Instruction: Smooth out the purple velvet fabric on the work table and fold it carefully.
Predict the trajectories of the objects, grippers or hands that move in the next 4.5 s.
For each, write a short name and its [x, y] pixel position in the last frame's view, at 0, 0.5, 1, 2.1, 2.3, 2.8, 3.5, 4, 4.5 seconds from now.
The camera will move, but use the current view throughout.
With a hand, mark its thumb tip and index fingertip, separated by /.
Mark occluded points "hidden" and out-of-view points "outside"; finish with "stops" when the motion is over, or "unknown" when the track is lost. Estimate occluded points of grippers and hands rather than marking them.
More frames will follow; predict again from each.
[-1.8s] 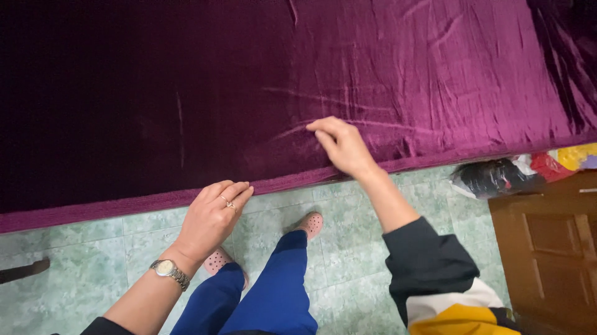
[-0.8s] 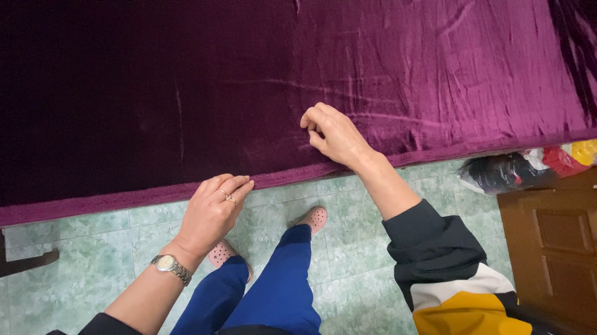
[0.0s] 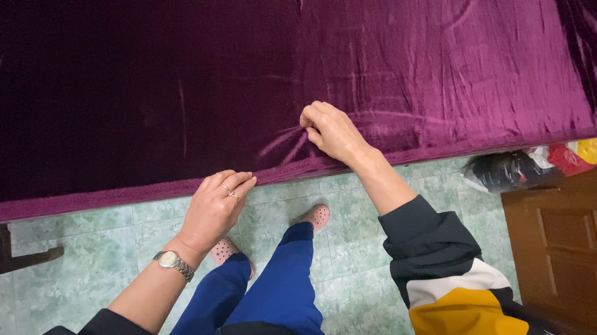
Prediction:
purple velvet fabric: [306, 65] [305, 66] [306, 68] [309, 70] [309, 70] [316, 69] [336, 61] [341, 64] [342, 63]
left hand: [243, 192]/[252, 183] [243, 192]/[252, 183] [243, 191]/[253, 183] [287, 182]/[291, 169] [288, 181]/[291, 171] [291, 186]/[293, 172] [308, 167]/[308, 160] [314, 155]/[297, 128] [317, 158]/[297, 131]
right hand: [310, 131]/[306, 126] [315, 178]/[314, 168] [321, 174]/[316, 167] [326, 175]/[323, 165] [325, 176]/[323, 166] [342, 165]/[340, 155] [368, 123]/[362, 121] [389, 122]/[389, 114] [390, 113]/[393, 109]

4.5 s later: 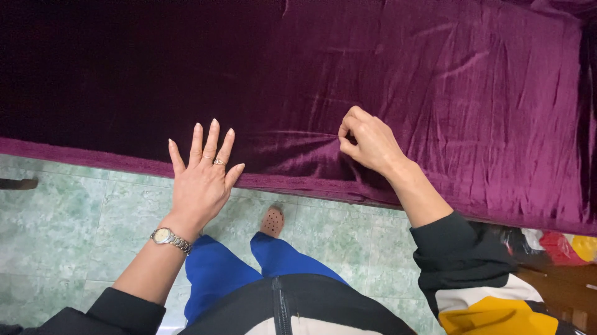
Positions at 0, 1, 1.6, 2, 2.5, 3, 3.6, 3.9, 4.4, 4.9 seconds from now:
purple velvet fabric: [297, 76] [293, 80] [293, 81] [297, 82] [298, 83] [304, 75] [314, 77] [309, 76] [307, 75] [312, 74]
left hand: [243, 166]/[233, 132] [244, 166]/[234, 132] [258, 197]/[266, 185] [261, 191]/[268, 182] [263, 191]/[267, 187] [280, 175]/[278, 147] [296, 179]/[284, 135] stops
right hand: [341, 142]/[345, 139] [311, 190]/[311, 189] [313, 200]/[311, 188] [319, 198]/[317, 187] [319, 197]/[318, 190] [362, 152]/[358, 148] [348, 76]/[345, 67] [350, 78]/[344, 74] [347, 81]/[343, 77] [354, 71]/[346, 72]

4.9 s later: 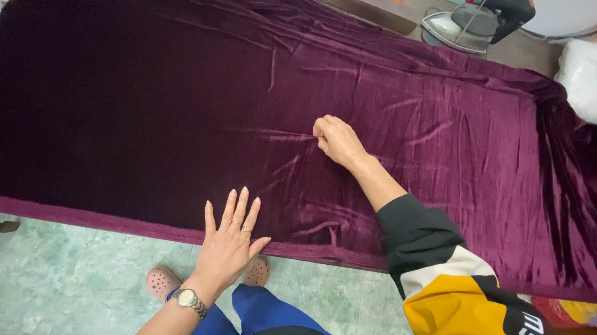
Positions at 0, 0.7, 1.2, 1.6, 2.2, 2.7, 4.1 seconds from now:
purple velvet fabric: [287, 140] [282, 126] [280, 127] [283, 122] [283, 111] [289, 120] [282, 114]
left hand: [270, 239]/[259, 198] [272, 233]/[255, 195] [233, 118]/[244, 117] [261, 89]/[272, 91] [261, 99]/[272, 79] [263, 57]/[275, 55] [222, 37]/[227, 20]
right hand: [327, 137]/[320, 137] [282, 146]/[279, 121] [321, 101]/[309, 97] [347, 96]/[335, 90] [318, 124]/[321, 103] [346, 80]/[335, 77] [331, 76]/[335, 59]

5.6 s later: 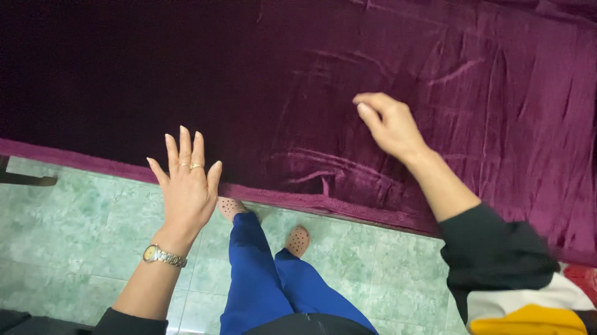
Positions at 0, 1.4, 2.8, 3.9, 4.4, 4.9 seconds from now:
purple velvet fabric: [275, 79] [281, 95] [305, 92] [296, 88] [298, 81] [299, 87]
left hand: [219, 164]/[197, 135] [272, 206]/[270, 202] [299, 223]/[317, 207] [310, 210]/[312, 213] unknown
right hand: [361, 107]/[352, 99] [323, 209]/[321, 208] [344, 140]/[331, 136] [279, 113]/[283, 81] [326, 59]/[324, 40] [403, 19]/[413, 7]

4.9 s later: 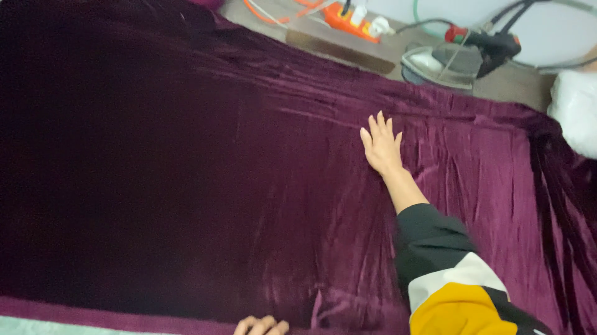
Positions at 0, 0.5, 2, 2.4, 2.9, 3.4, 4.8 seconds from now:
purple velvet fabric: [271, 191] [298, 199] [324, 224] [329, 228] [335, 225] [341, 224] [346, 226]
left hand: outside/[289, 327] outside/[291, 330] [283, 328]/[290, 325] [321, 311]/[325, 275] [333, 320]/[341, 284] [335, 315]/[342, 312] outside/[349, 328]
right hand: [363, 130]/[371, 117] [353, 226]/[350, 215] [336, 332]/[334, 331] [364, 308]/[356, 305] [369, 318]/[364, 317] outside/[386, 333] outside

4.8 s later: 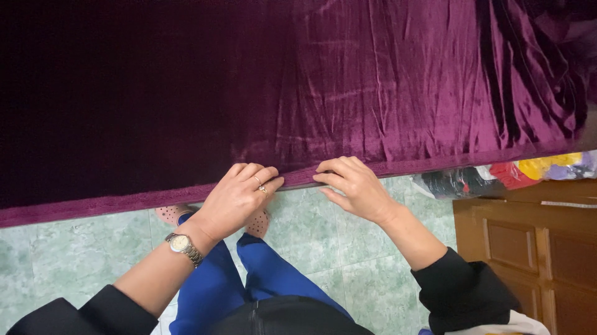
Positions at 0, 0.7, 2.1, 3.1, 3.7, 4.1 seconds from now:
left hand: [273, 192]/[279, 182] [271, 190]/[277, 180] [205, 204]/[209, 191] [203, 198]/[206, 192] [201, 194]/[200, 192] [197, 169]/[190, 167]
right hand: [321, 187]/[318, 180] [324, 185]/[322, 179] [320, 177]/[315, 170] [320, 179]/[321, 180] [320, 180]/[320, 179] [319, 168]/[322, 168]

